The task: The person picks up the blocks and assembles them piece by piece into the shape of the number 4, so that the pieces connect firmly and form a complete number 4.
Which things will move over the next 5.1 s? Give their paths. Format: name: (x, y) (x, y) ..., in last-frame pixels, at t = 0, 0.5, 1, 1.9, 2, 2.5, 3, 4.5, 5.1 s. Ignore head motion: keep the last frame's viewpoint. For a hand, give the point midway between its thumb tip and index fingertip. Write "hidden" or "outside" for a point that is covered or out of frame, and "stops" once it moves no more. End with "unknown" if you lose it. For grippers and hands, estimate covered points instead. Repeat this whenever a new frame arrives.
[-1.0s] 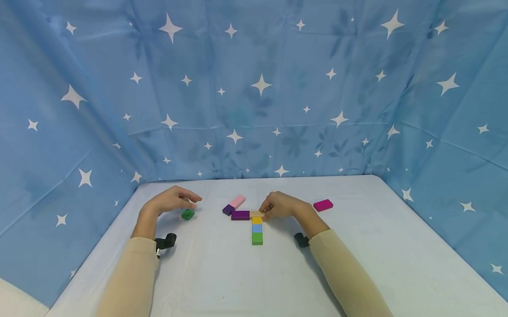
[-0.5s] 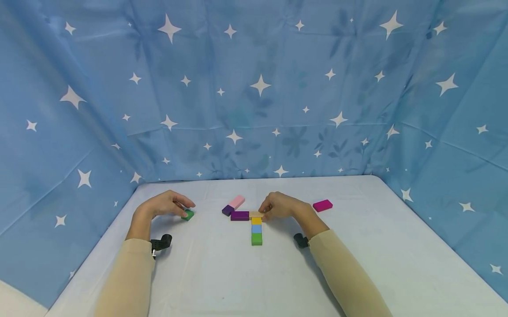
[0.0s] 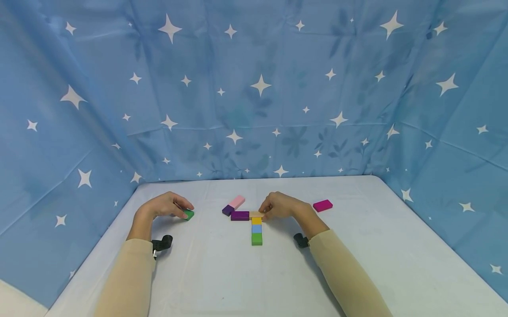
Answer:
small dark green block: (188, 214) (190, 213) (191, 212) (201, 208) (202, 207) (208, 207) (215, 204) (231, 195) (235, 193)
left hand: (193, 214) (194, 214) (196, 212) (206, 207) (207, 207) (212, 206) (220, 202) (236, 194) (238, 192)

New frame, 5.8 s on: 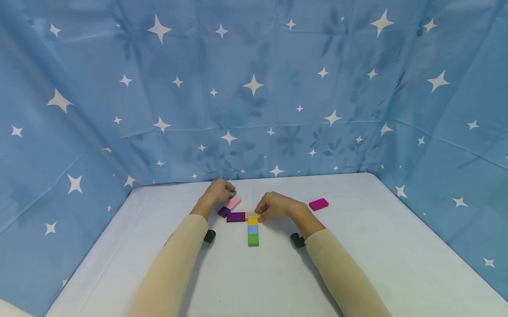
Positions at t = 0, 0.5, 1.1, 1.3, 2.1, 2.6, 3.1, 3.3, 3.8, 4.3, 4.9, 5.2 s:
small dark green block: (233, 193) (234, 192) (235, 193) (236, 193) (238, 193) (240, 195) stops
left hand: (236, 191) (238, 191) (239, 191) (240, 191) (242, 192) (245, 193) stops

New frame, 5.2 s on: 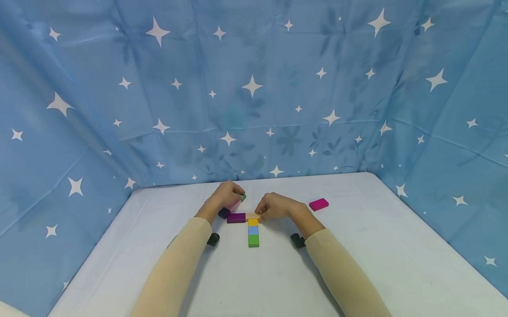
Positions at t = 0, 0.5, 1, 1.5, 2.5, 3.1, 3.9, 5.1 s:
left hand: (247, 196) (247, 193) (247, 193) (245, 193) (246, 220) stops
right hand: (260, 219) (260, 219) (260, 219) (260, 219) (260, 219) (260, 219) (265, 214) (290, 202)

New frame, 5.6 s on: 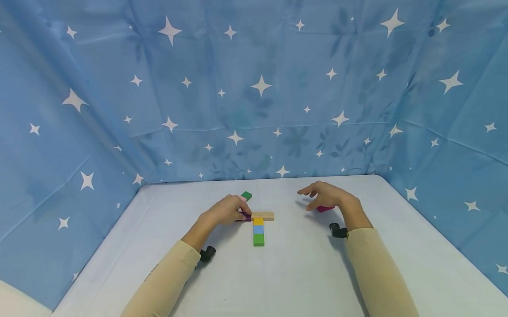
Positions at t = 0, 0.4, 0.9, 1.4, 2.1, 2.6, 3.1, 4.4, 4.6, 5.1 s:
magenta rectangular block: (325, 207) (325, 207) (325, 207) (324, 206) (321, 208) (312, 212) (305, 214) (296, 215) (294, 214) (290, 214)
right hand: (306, 202) (310, 203) (316, 206) (320, 209) (318, 210) (311, 210) (306, 212) (297, 212) (295, 211) (292, 211)

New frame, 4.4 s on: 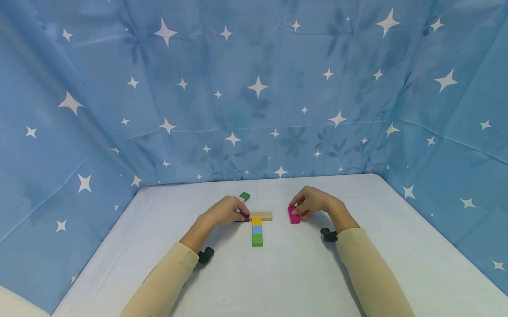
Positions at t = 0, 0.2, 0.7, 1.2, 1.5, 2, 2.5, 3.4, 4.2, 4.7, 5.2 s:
magenta rectangular block: (294, 215) (292, 214) (288, 214) (284, 212) (280, 210) (275, 207) (274, 207) (269, 203) (266, 203) (263, 204) (262, 205)
right hand: (295, 212) (293, 211) (290, 211) (286, 209) (283, 207) (277, 203) (276, 203) (272, 199) (268, 199) (266, 201) (266, 203)

